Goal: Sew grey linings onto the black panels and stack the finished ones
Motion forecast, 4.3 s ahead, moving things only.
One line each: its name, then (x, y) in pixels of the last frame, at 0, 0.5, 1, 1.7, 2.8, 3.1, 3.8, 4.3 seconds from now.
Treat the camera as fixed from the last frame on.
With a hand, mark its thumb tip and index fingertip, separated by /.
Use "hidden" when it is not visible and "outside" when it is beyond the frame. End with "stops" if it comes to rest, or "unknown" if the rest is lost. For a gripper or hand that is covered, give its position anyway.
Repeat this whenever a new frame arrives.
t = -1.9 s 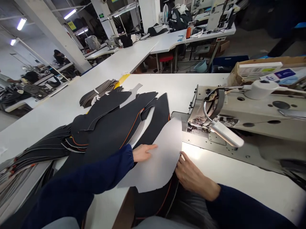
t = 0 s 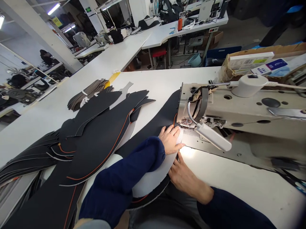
black panel with orange piping: (146, 134) (147, 136) (148, 134) (151, 126) (152, 116) (152, 114) (152, 109) (150, 109)
grey lining piece: (157, 170) (162, 146) (164, 139) (165, 133) (165, 127) (166, 123) (167, 116) (166, 113)
left hand: (183, 143)/(181, 130) (168, 164)/(175, 150) (174, 155)/(178, 142) (176, 148)/(178, 142) (173, 145)/(176, 141) (173, 147)/(175, 144) (172, 143)/(175, 141) (178, 139)/(178, 138)
right hand: (169, 173)/(165, 166) (162, 192)/(161, 176) (169, 180)/(167, 167) (169, 174)/(166, 163) (163, 169)/(161, 167) (168, 162)/(165, 159) (169, 154)/(167, 151) (177, 148)/(172, 144)

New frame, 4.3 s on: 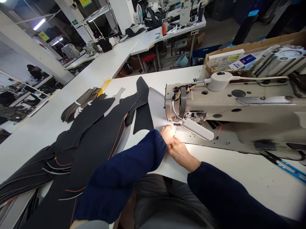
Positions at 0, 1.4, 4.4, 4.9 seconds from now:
black panel with orange piping: (143, 111) (137, 113) (60, 190) (60, 190)
black panel with orange piping: (98, 140) (98, 140) hidden (106, 141)
grey lining piece: (88, 116) (88, 116) (88, 116) (92, 109)
left hand: (172, 137)/(172, 136) (168, 138)/(171, 133) (98, 117)/(99, 114) (79, 110)/(80, 109)
right hand: (172, 145)/(167, 142) (177, 139)/(172, 136) unknown

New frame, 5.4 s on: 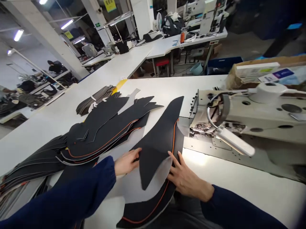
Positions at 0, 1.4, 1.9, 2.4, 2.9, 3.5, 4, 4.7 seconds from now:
black panel with orange piping: (160, 137) (157, 139) (159, 137) (158, 138) (160, 140) (160, 137) (163, 128) (165, 121)
grey lining piece: hidden (169, 176) (172, 174) (172, 176) (174, 160) (177, 147) (178, 139) (179, 134)
right hand: (171, 188)/(163, 173) (180, 176)/(175, 171) (181, 177)/(176, 172) (181, 179)/(178, 175) (179, 194)/(174, 179) (185, 191)/(180, 176) (180, 188)/(178, 175) (183, 175)/(178, 167)

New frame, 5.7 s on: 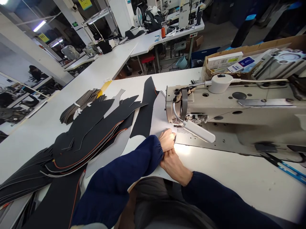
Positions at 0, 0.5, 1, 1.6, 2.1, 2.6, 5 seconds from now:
grey lining piece: (160, 119) (159, 116) (158, 114) (157, 112) (158, 111) (157, 108) hidden
left hand: (171, 142)/(172, 140) (171, 141)/(170, 141) (169, 139)/(171, 136) (170, 139)/(172, 137) (170, 139)/(173, 137) (171, 135)/(173, 132) (82, 146)/(85, 148)
right hand: (166, 157)/(163, 152) (169, 151)/(166, 150) (170, 146)/(167, 143) (177, 143)/(174, 140) (181, 142)/(176, 138) (179, 140)/(174, 135) unknown

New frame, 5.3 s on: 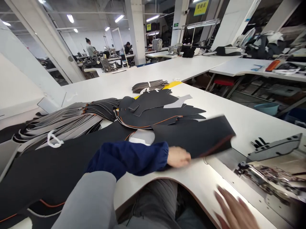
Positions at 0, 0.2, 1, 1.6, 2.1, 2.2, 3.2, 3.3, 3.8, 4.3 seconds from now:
black panel with orange piping: (191, 139) (195, 165) (204, 153) (197, 151) (190, 154) (191, 155) (200, 155) (202, 154) (204, 154) (204, 157)
grey lining piece: (142, 137) (159, 135) (180, 124) (198, 191) (190, 193) (191, 194) (199, 194) (201, 195) (201, 200) (213, 175)
left hand: (187, 161)/(186, 160) (175, 150)/(174, 144) (175, 119)/(180, 118) (222, 192)/(208, 182) (218, 182)/(224, 173) (216, 180)/(221, 175) (233, 183)/(235, 176) (236, 183)/(237, 177) (240, 194)/(238, 178) (222, 200)/(228, 189)
right hand: (211, 205)/(209, 186) (193, 194)/(182, 174) (207, 183)/(191, 167) (199, 203)/(188, 192) (195, 205)/(188, 198) (195, 204)/(189, 198) (202, 204)/(196, 197) (204, 204)/(198, 196) (208, 207)/(203, 203) (194, 220)/(196, 205)

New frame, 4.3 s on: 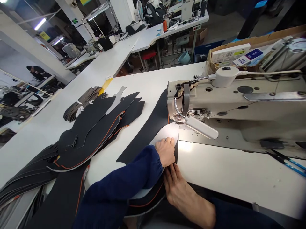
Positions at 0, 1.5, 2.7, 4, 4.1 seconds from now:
black panel with orange piping: (145, 134) (148, 117) (145, 111) (141, 112) (142, 112)
grey lining piece: (160, 140) (161, 126) (161, 115) (158, 109) (158, 109)
left hand: (171, 153)/(173, 140) (172, 144)/(174, 139) (172, 138)/(174, 136) (177, 132)/(178, 130) (176, 134)/(176, 131)
right hand: (164, 186)/(162, 173) (168, 164)/(164, 155) (168, 152)/(165, 147) (176, 142)/(173, 139) (176, 143)/(173, 138)

